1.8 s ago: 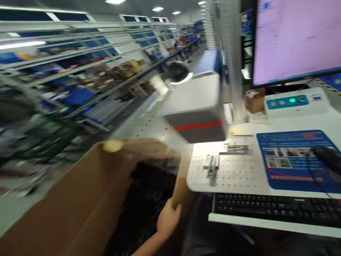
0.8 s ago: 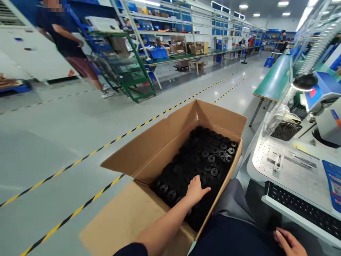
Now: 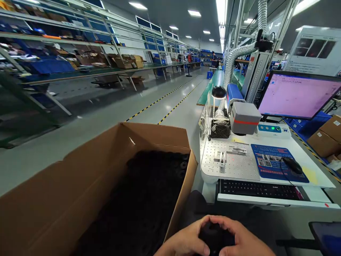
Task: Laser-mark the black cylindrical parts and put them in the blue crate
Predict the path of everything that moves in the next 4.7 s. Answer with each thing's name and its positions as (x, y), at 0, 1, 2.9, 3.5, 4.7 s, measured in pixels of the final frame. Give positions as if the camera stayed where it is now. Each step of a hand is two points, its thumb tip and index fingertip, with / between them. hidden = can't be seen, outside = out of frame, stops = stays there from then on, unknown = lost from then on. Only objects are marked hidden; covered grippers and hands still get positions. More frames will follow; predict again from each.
black cylindrical part: (215, 238) (234, 155) (231, 154) stops
left hand: outside/(223, 226) (190, 231)/(193, 226) (181, 212)/(175, 204) (183, 211)/(177, 202) (185, 212)/(179, 202)
right hand: outside/(209, 221) (231, 157)/(235, 149) (231, 156)/(234, 151) (246, 189)/(246, 190) (243, 194)/(244, 189)

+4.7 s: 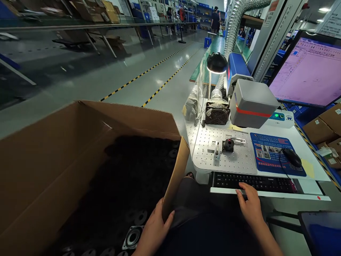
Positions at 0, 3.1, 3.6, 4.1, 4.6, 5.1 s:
black cylindrical part: (229, 145) outside hidden hidden hidden hidden
black cylindrical part: hidden hidden hidden (239, 245) (234, 150) (228, 146)
black cylindrical part: hidden hidden (220, 239) (185, 209) (164, 191) (161, 193)
right hand: (238, 192)/(239, 185) outside (285, 234)/(272, 213) outside/(232, 236) (232, 155)/(237, 146) (227, 150)/(230, 140)

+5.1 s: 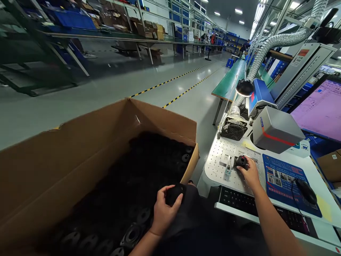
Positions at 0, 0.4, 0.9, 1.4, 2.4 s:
right hand: (239, 166)/(243, 156) (239, 166)/(247, 159) (238, 166)/(245, 162) (252, 195)/(255, 188) (254, 211)/(251, 203)

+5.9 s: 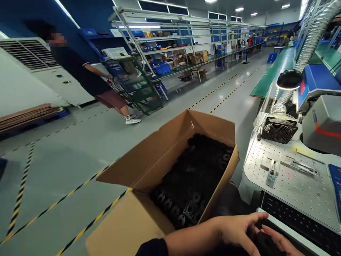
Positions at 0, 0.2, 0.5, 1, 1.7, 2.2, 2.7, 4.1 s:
black cylindrical part: (262, 240) (275, 234) (306, 181) (290, 165) (289, 164) (290, 165) (293, 165) (290, 166)
black cylindrical part: hidden hidden hidden hidden hidden (191, 162) hidden (220, 184)
left hand: outside/(269, 218) (257, 241)/(258, 199) (204, 160)/(201, 154) (197, 160)/(192, 154) (198, 160)/(195, 156) (194, 159)/(191, 159) unknown

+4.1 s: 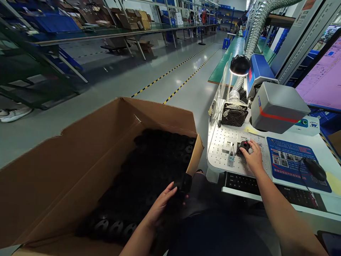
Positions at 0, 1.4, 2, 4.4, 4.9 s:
black cylindrical part: (244, 148) (243, 148) (244, 146) hidden outside
right hand: (242, 148)/(247, 143) (242, 152)/(246, 147) (253, 195)/(248, 186) unknown

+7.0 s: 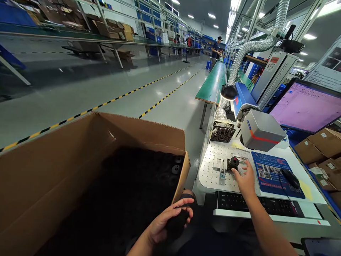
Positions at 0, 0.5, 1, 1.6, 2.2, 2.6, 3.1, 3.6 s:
black cylindrical part: (177, 220) (179, 216) (180, 217) (180, 214) (181, 214) (184, 214) (186, 213) (184, 215)
left hand: (182, 209)/(193, 202) (183, 205)/(195, 200) (183, 204)/(194, 199) (182, 203)/(192, 195) (185, 202)/(194, 195) (189, 202)/(196, 195) (188, 202)/(197, 194) (185, 204)/(195, 196)

